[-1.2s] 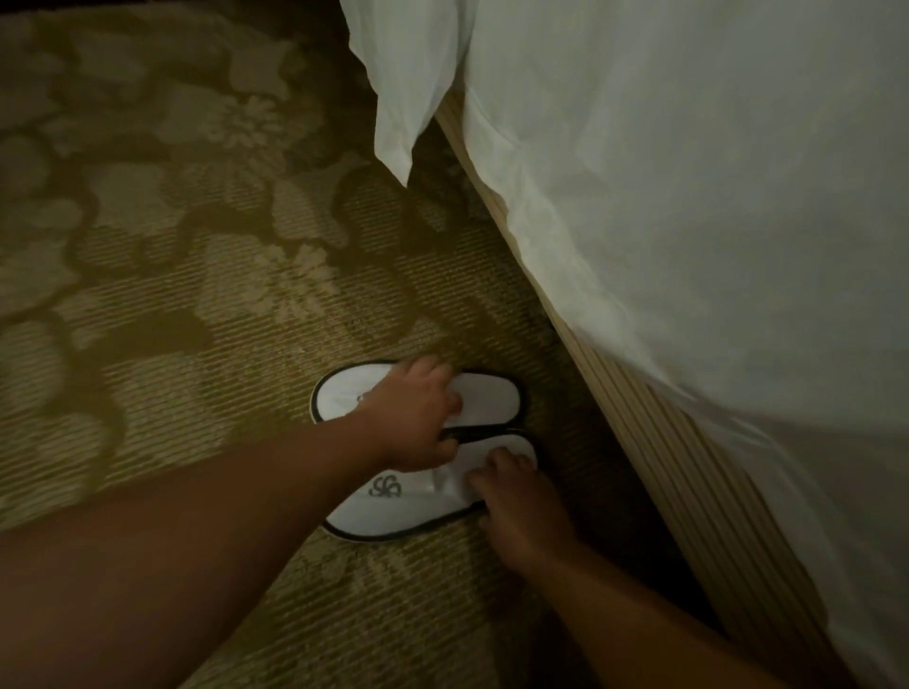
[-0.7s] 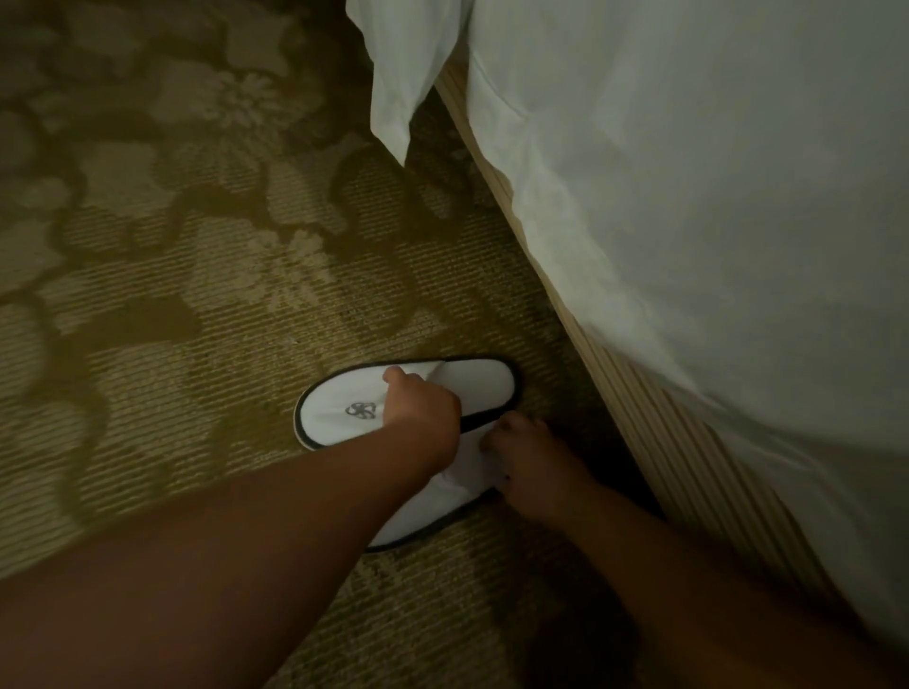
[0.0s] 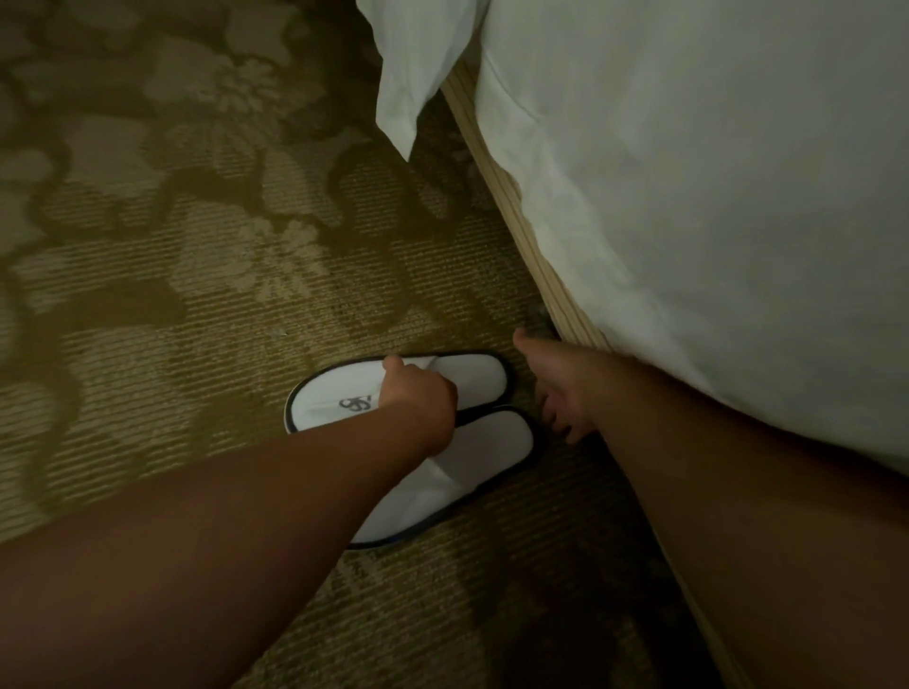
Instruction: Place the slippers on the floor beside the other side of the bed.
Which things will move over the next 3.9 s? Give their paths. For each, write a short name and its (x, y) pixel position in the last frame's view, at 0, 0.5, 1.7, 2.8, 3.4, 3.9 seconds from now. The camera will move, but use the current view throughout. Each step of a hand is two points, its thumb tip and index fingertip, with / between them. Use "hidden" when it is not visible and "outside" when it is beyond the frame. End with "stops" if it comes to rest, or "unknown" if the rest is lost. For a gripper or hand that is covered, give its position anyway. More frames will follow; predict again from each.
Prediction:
white slipper with dark trim: (399, 393) (406, 388) (408, 386) (417, 386) stops
left hand: (438, 413)/(431, 402) (445, 407)/(443, 398) (455, 404)/(449, 390) (469, 402)/(459, 388) (469, 397)/(459, 385) (492, 343)/(454, 338)
right hand: (512, 330)/(543, 383) (512, 339)/(538, 385) (499, 325)/(528, 350) (509, 347)/(538, 380) (508, 342)/(528, 375) (505, 331)/(519, 362)

